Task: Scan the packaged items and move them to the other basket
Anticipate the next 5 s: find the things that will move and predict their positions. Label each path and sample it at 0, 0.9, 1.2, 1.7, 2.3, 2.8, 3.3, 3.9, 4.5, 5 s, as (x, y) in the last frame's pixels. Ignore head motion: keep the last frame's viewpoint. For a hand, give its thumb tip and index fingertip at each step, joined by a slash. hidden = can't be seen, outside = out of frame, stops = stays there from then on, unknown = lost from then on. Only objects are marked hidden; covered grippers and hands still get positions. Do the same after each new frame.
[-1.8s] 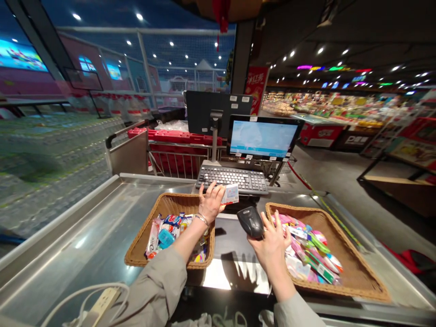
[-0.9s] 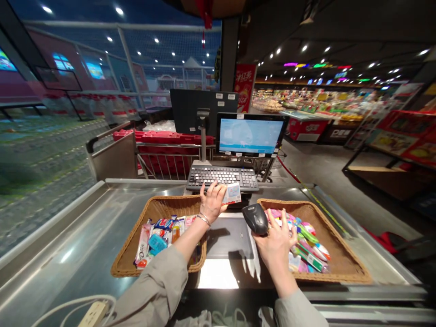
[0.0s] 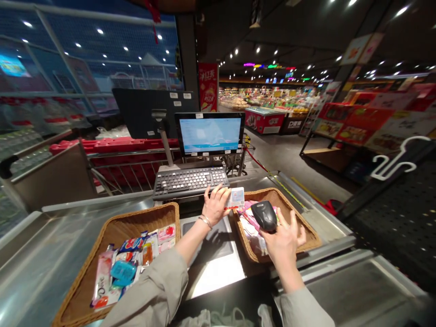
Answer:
black barcode scanner: (264, 216) (294, 222) (293, 222) (268, 212) (229, 209) (213, 215) (210, 219) (210, 220) (213, 220) (216, 219)
small flat pack with red edge: (234, 198) (260, 208) (262, 209) (262, 209) hidden hidden hidden hidden hidden hidden
left hand: (229, 207)/(230, 190) (252, 215)/(259, 200) (253, 209)/(255, 193) (238, 207)/(235, 189) (198, 218)/(190, 201) (165, 234)/(157, 220) (144, 257)/(145, 244) (154, 283)/(148, 279) (147, 248)/(143, 251) (148, 253)/(148, 249)
right hand: (262, 221)/(268, 218) (291, 226)/(297, 224) (291, 227)/(296, 225) (265, 217)/(272, 212) (228, 215)/(233, 207) (213, 222)/(217, 214) (209, 227)/(214, 216) (210, 228)/(214, 217) (212, 227)/(216, 220) (216, 226)/(220, 222)

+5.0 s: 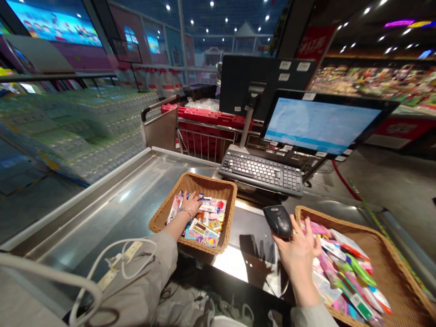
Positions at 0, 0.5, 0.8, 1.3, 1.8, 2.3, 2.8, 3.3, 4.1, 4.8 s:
white marker with blue cap: (208, 208) (208, 209) (209, 209) (209, 206) (209, 207) (211, 200) (218, 193) (229, 192) (250, 197) (254, 197)
left hand: (201, 210)/(202, 207) (204, 209)/(204, 208) (202, 209)/(202, 206) (202, 205)/(203, 204) (202, 206)/(202, 205) (203, 199)/(205, 198) (208, 196)/(210, 192) (220, 195)/(221, 190) (239, 200)/(240, 194) (242, 200)/(243, 193)
right hand: (277, 230)/(280, 226) (281, 230)/(285, 224) (282, 231)/(285, 227) (282, 231)/(284, 227) (282, 231)/(287, 225) (282, 232)/(285, 227) (277, 232)/(280, 227) (275, 232)/(278, 227) (277, 236)/(278, 232) (275, 238)/(273, 232)

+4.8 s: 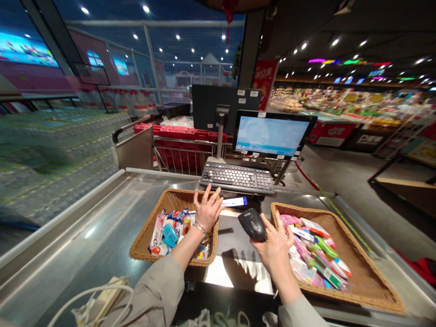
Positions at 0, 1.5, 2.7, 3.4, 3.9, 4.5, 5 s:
black barcode scanner: (252, 224) (297, 234) (362, 269) (354, 263) (313, 234) (276, 219) (252, 215)
white marker with blue cap: (234, 202) (263, 210) (302, 230) (301, 234) stops
left hand: (224, 207)/(224, 200) (256, 211)/(256, 204) (293, 229)/(298, 230) (297, 231)/(309, 217) (270, 221)/(272, 200) (236, 216)/(234, 198) (208, 218)/(205, 202)
right hand: (256, 235)/(254, 230) (297, 241)/(301, 236) (356, 273)/(365, 273) (349, 267)/(358, 266) (309, 238)/(318, 232) (273, 224)/(278, 219) (252, 222)/(254, 216)

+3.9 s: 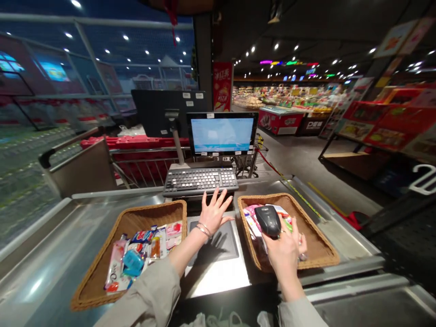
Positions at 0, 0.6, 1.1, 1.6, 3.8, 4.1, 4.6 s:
black barcode scanner: (268, 221) (237, 215) (216, 218) (209, 220) (215, 225) stops
white marker with blue cap: hidden hidden hidden hidden hidden (164, 238) (165, 227)
left hand: (233, 218)/(232, 198) (202, 222)/(197, 204) (173, 232)/(169, 216) (160, 241)/(160, 224) unknown
right hand: (264, 226)/(272, 218) (233, 222)/(240, 215) (215, 225)/(218, 218) (208, 229)/(212, 222) (214, 232)/(219, 225) stops

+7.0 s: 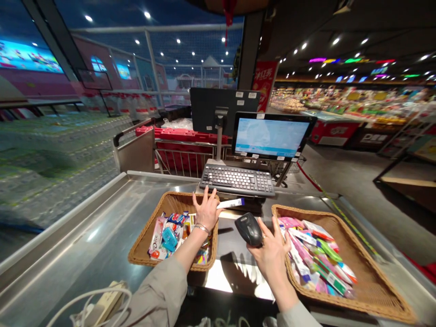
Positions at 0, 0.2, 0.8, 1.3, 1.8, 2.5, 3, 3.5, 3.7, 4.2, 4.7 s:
black barcode scanner: (249, 230) (255, 229) (281, 236) (308, 247) (344, 264) (370, 284) (339, 257) (297, 232) (283, 228) (260, 222) (253, 222)
white marker with blue cap: (231, 203) (234, 203) (255, 207) (275, 215) (294, 227) (312, 235) hidden hidden hidden hidden hidden
left hand: (221, 206)/(220, 206) (224, 205)/(223, 206) (243, 207)/(242, 207) (262, 211)/(262, 212) (279, 218)/(279, 219) (302, 232)/(312, 226) (291, 230)/(290, 207) (257, 224)/(251, 199) (241, 222)/(234, 199) (204, 223)/(201, 206) (185, 252)/(192, 240)
right hand: (253, 240)/(251, 234) (259, 241)/(257, 236) (282, 245)/(283, 241) (307, 253)/(313, 249) (341, 270)/(348, 266) (365, 289)/(374, 288) (334, 261)/(341, 260) (294, 236)/(299, 231) (282, 233)/(285, 229) (258, 228)/(262, 222) (251, 228)/(254, 222)

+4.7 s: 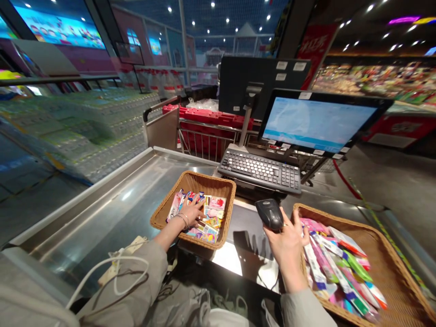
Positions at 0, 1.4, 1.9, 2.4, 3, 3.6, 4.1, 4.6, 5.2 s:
black barcode scanner: (270, 215) (271, 216) (270, 215) (274, 218) (269, 216) (261, 217) (261, 218) stops
long yellow and white packet: (206, 227) (206, 222) (212, 200) (217, 192) (226, 191) (235, 193) (244, 194) (248, 194) (250, 195)
left hand: (197, 227)/(205, 218) (196, 219)/(201, 214) (202, 202)/(205, 196) (207, 196)/(209, 189) (216, 195)/(218, 188) (224, 197)/(226, 189) (232, 198)/(233, 190) (235, 198)/(236, 190) (237, 198)/(238, 190)
right hand: (267, 221)/(271, 215) (270, 222)/(273, 217) (268, 222)/(271, 217) (272, 224)/(275, 218) (269, 224)/(268, 220) (265, 228)/(264, 224) (265, 230)/(264, 222) (266, 231)/(264, 225) (267, 232)/(265, 229)

